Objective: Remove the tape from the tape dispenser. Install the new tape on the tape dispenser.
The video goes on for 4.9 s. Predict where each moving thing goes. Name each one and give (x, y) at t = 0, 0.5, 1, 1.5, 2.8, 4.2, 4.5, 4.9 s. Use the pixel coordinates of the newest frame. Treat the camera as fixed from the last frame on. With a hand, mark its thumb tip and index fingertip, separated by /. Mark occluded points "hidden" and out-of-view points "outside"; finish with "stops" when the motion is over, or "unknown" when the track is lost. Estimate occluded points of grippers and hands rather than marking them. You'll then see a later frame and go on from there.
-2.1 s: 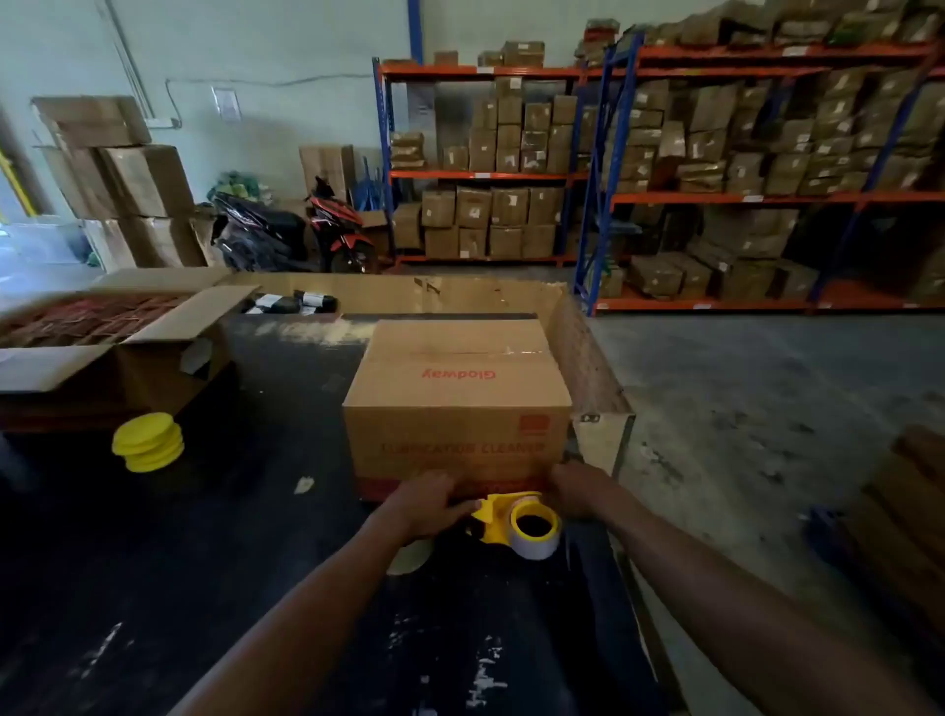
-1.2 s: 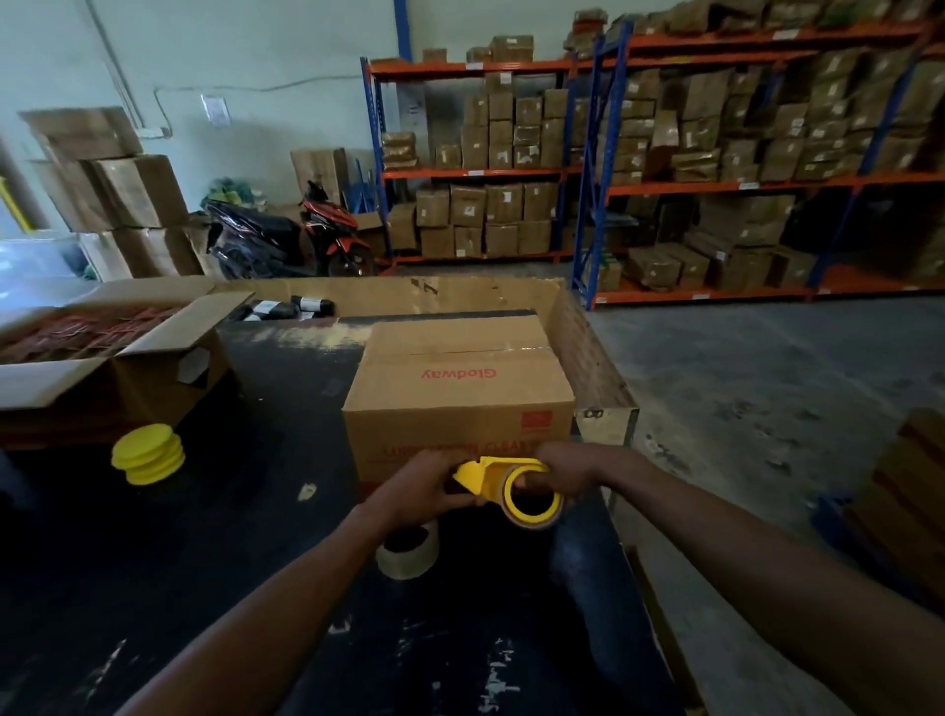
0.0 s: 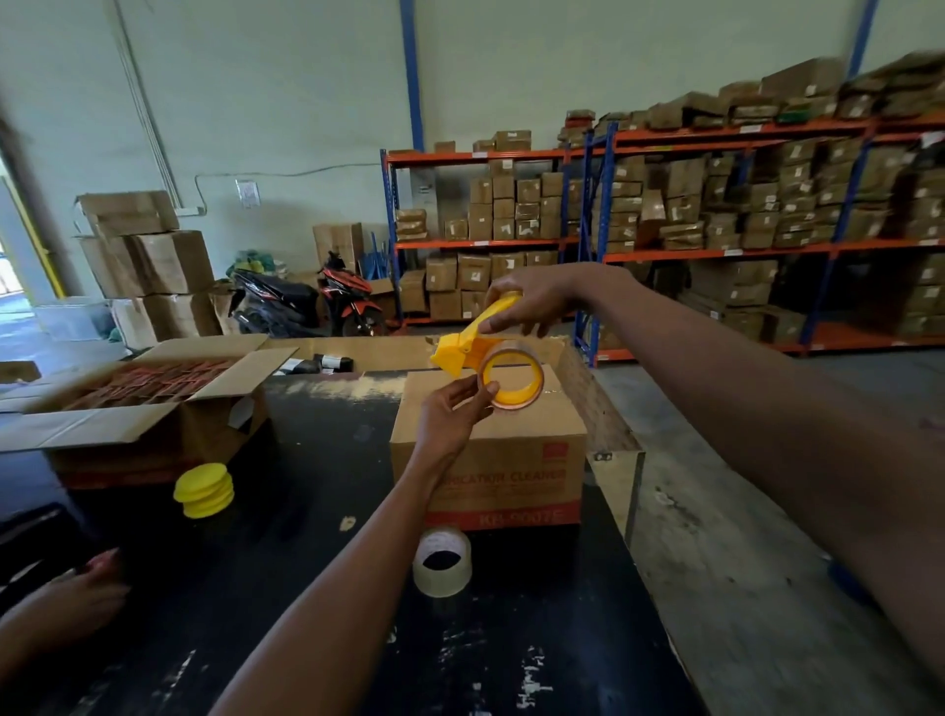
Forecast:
yellow tape dispenser: (484, 354) (495, 346) (513, 356) (512, 370) (482, 395) (484, 372) (499, 376) (495, 369)
nearly empty white tape roll: (511, 378) (520, 380) (545, 508) (544, 555) stops
full clear tape roll: (442, 562) (442, 562) (442, 562) (442, 562) (456, 550) (508, 397) (524, 404) (517, 397)
left hand: (493, 384)/(486, 378) (501, 389)/(498, 391) (530, 507)/(525, 530) (524, 547)/(512, 568) (477, 587)/(440, 524) (505, 415)/(461, 385) (474, 419)/(476, 411) (463, 407)/(461, 403)
right hand: (483, 327)/(487, 306) (493, 329)/(499, 298) (507, 334)/(523, 314) (507, 342)/(513, 332) (475, 369)/(487, 360) (502, 388)/(488, 367) (521, 390)/(499, 367) (511, 383)/(496, 365)

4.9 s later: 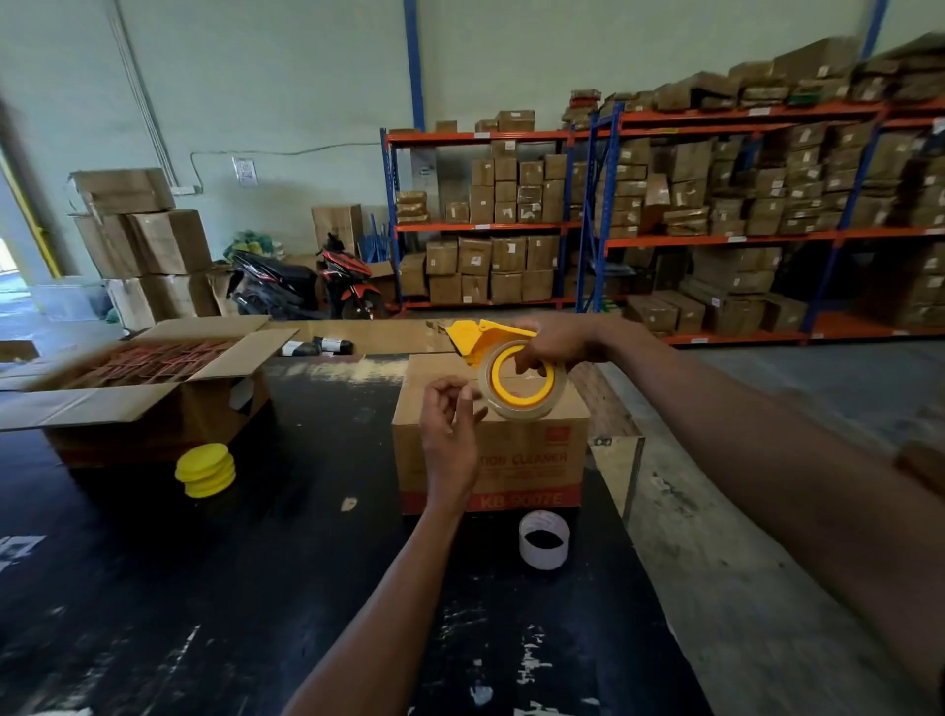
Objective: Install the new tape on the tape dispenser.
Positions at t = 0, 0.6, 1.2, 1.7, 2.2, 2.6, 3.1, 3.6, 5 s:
yellow tape dispenser: (499, 351) (496, 349) (494, 350) (487, 360) (501, 344) (511, 368) (515, 355) (533, 369) (500, 359)
full clear tape roll: (521, 379) (518, 378) (514, 371) (501, 394) (489, 417) (500, 411) (519, 408) (517, 407) (518, 379)
left hand: (467, 390)/(465, 385) (495, 391)/(482, 388) (489, 375)/(477, 362) (475, 380)/(474, 356) (464, 394)/(472, 373) (506, 400)/(513, 377) (496, 387)/(493, 366) (523, 400)/(489, 336) (516, 372)/(476, 346)
right hand: (516, 366)/(500, 348) (484, 344)/(504, 339) (479, 326)/(502, 334) (485, 332)/(509, 347) (494, 321)/(521, 331) (488, 341)/(519, 349) (500, 330)/(530, 339) (517, 341)/(555, 356) (503, 330)/(516, 362)

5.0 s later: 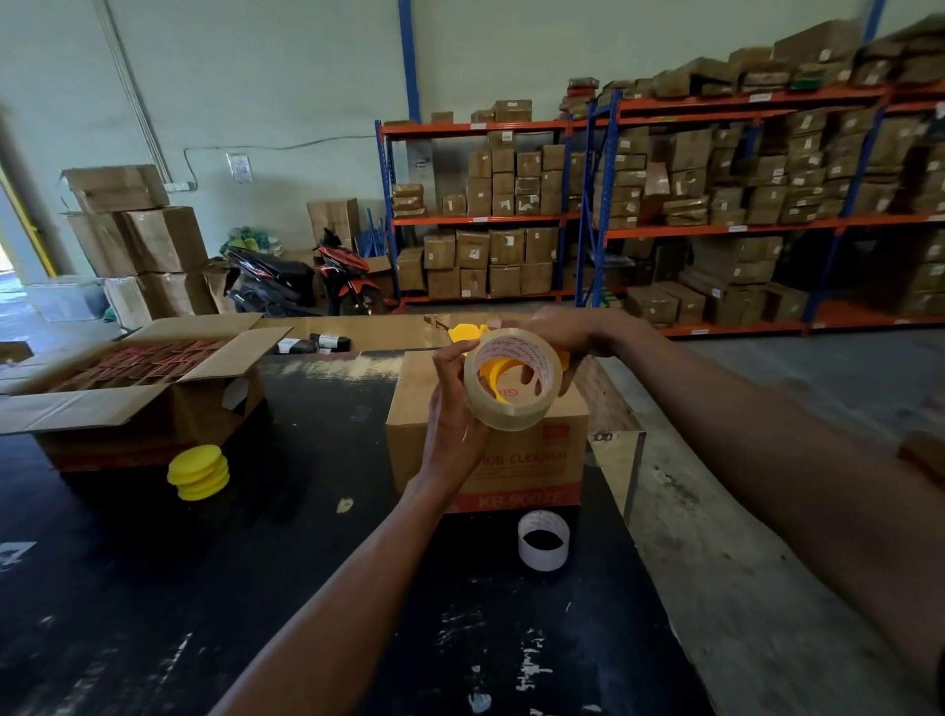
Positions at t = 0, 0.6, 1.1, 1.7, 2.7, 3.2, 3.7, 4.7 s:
yellow tape dispenser: (495, 357) (513, 359) (527, 358) (538, 327) (529, 334) (502, 326) (505, 328) (495, 340)
full clear tape roll: (512, 379) (519, 378) (534, 398) (541, 415) (520, 385) (511, 366) (517, 373) (508, 375)
left hand: (510, 372)/(468, 344) (494, 379)/(475, 340) (521, 393)/(510, 349) (525, 430)/(523, 379) (497, 369)/(492, 359) (487, 356)/(491, 359) (493, 362)/(491, 350) (473, 360)/(473, 369)
right hand: (497, 327)/(511, 359) (511, 316)/(513, 347) (513, 341)/(533, 357) (518, 334)/(541, 309) (516, 339)/(538, 317) (507, 304)/(530, 322) (513, 305)/(530, 321) (516, 374)/(500, 342)

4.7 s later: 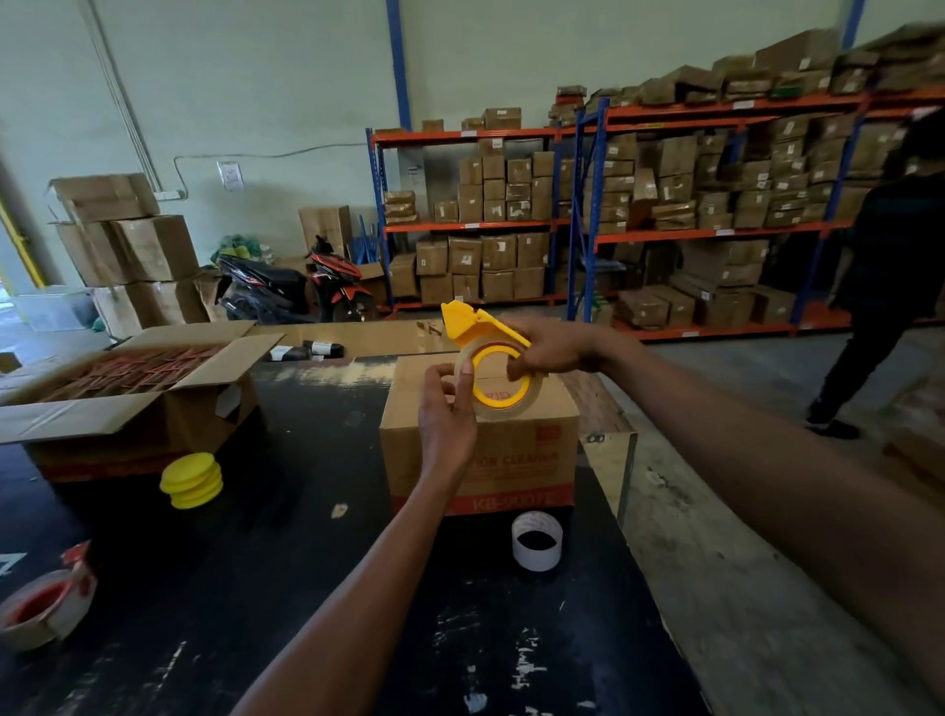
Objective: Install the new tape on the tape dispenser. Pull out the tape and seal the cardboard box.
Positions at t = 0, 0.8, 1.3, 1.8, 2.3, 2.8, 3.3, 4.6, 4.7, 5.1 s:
yellow tape dispenser: (486, 344) (505, 328) (510, 357) (515, 362) (522, 376) (519, 387) (519, 386) (540, 400) (545, 403) (541, 417)
full clear tape roll: (499, 378) (524, 360) (528, 387) (528, 397) (538, 412) (536, 426) (540, 422) (559, 439) (565, 444) (558, 467)
left hand: (464, 363)/(465, 372) (469, 397)/(479, 405) (452, 383)/(443, 379) (457, 364)/(455, 367) (468, 355)/(463, 359) (471, 359)/(470, 362) (466, 361)/(468, 377) (492, 374)/(503, 379) (495, 370)/(504, 374) (520, 366)/(524, 372)
right hand: (507, 377)/(490, 346) (529, 350)/(514, 330) (511, 374)/(507, 348) (529, 388)/(510, 348) (531, 400)/(520, 346) (518, 397)/(520, 345) (518, 393)/(511, 339) (532, 410)/(549, 368) (534, 415)/(557, 375) (537, 420)/(549, 382)

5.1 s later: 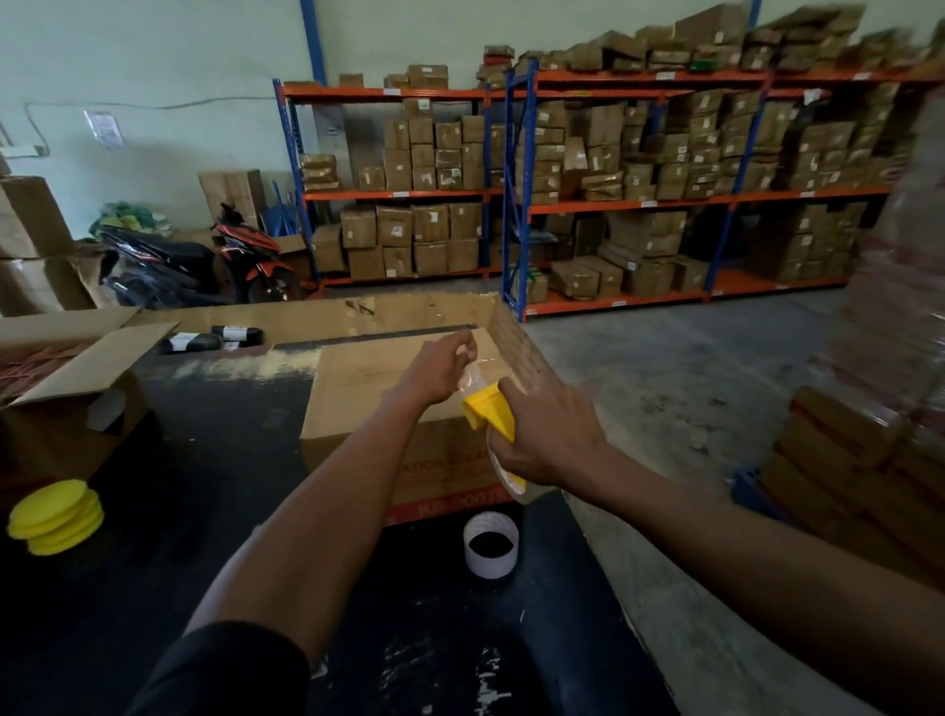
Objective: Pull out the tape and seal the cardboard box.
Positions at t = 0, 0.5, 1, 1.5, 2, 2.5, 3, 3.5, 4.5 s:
yellow tape dispenser: (495, 416) (488, 406) (484, 403) (490, 419) (495, 436) (504, 465) (478, 476) (447, 498) (388, 540)
full clear tape roll: (517, 472) (515, 465) (511, 441) (523, 450) (524, 470) (537, 485) (513, 497) (484, 513) (417, 555)
left hand: (466, 354)/(471, 361) (480, 352)/(476, 360) (479, 371)/(462, 349) (478, 394)/(478, 374) (494, 401)/(483, 370) (495, 396)/(480, 352) (447, 395)/(433, 418) (409, 482)/(417, 493) (350, 536)/(352, 561)
right hand: (490, 421)/(501, 375) (477, 413)/(503, 394) (471, 396)/(494, 382) (478, 410)/(509, 403) (485, 427)/(514, 420) (509, 447)/(529, 452) (483, 462)/(471, 445) (451, 482)/(440, 475) (411, 524)/(411, 507)

